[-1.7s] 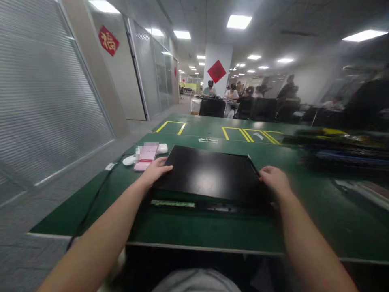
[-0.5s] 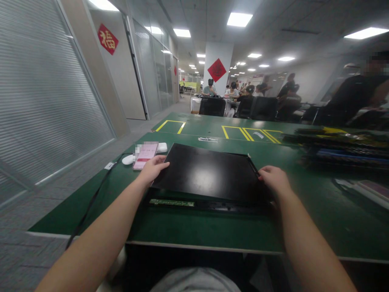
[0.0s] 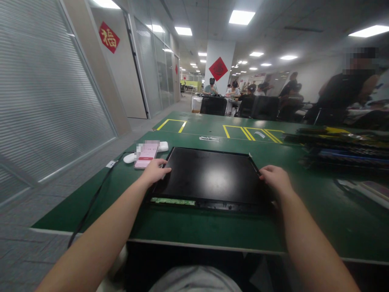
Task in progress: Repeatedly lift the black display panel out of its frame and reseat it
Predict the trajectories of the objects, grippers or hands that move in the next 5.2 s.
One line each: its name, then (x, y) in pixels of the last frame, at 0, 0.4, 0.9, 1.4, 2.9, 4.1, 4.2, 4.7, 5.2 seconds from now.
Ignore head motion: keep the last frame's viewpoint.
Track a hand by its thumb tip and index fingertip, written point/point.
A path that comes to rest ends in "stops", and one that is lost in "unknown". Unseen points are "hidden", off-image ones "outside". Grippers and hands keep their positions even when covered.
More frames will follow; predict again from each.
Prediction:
left hand: (172, 169)/(171, 167) (172, 170)/(171, 169) (172, 170)/(171, 170) (172, 171)/(171, 169) (177, 175)/(177, 165) (174, 191)/(182, 170) (173, 192)/(182, 170) (171, 195)/(185, 172) (172, 194)/(185, 174)
right hand: (262, 173)/(260, 173) (263, 172)/(261, 173) (263, 171)/(261, 173) (263, 171)/(262, 173) (262, 172)/(259, 168) (252, 178)/(247, 171) stops

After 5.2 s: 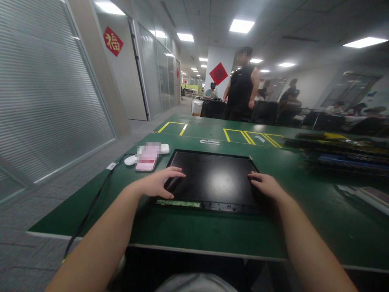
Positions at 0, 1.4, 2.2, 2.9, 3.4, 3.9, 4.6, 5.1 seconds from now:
left hand: (172, 197)/(185, 177) (164, 175)/(172, 169) (164, 173)/(172, 168) (164, 174)/(172, 168) (165, 173)/(174, 164) (170, 167)/(170, 157) (175, 170)/(174, 160) (174, 169)/(174, 158)
right hand: (252, 181)/(247, 176) (265, 185)/(258, 179) (261, 184)/(257, 179) (260, 183)/(255, 180) (263, 184)/(256, 180) stops

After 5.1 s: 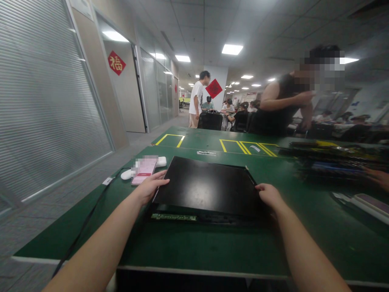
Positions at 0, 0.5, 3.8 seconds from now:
black display panel: (207, 186) (207, 185) (273, 176)
left hand: (170, 182)/(171, 170) (171, 178)/(173, 167) (177, 193)/(177, 186)
right hand: (261, 194)/(254, 189) (260, 193)/(254, 189) (282, 183)/(286, 183)

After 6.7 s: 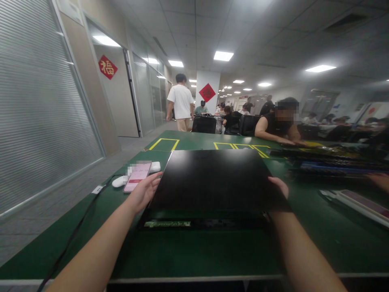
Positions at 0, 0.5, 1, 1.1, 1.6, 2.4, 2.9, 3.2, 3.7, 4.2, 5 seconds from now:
black display panel: (218, 180) (207, 179) (200, 180) (201, 180) (205, 175) (208, 184) stops
left hand: (160, 176)/(164, 173) (155, 176)/(158, 170) (151, 175)/(153, 169) (151, 174)/(154, 168) (160, 181)/(159, 170) (169, 191)/(167, 177) stops
right hand: (267, 179)/(269, 178) (255, 181)/(255, 180) (248, 183)/(247, 180) (246, 184)/(243, 181) (248, 185)/(245, 177) (248, 186)/(246, 183) stops

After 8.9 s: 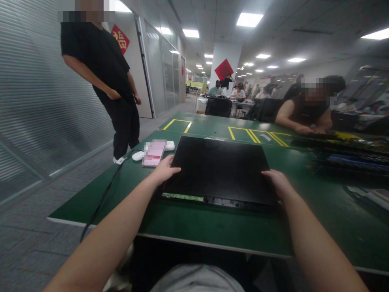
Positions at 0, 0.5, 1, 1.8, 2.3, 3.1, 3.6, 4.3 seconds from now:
left hand: (183, 170)/(181, 157) (183, 170)/(181, 157) (183, 170)/(181, 158) (175, 165)/(178, 155) (175, 165)/(178, 156) (180, 168)/(179, 158) stops
right hand: (261, 173)/(260, 172) (260, 173)/(260, 168) (261, 173)/(265, 164) (265, 172)/(264, 165) (265, 171)/(263, 168) (266, 172)/(264, 170) (265, 173)/(262, 171) (264, 175)/(262, 173)

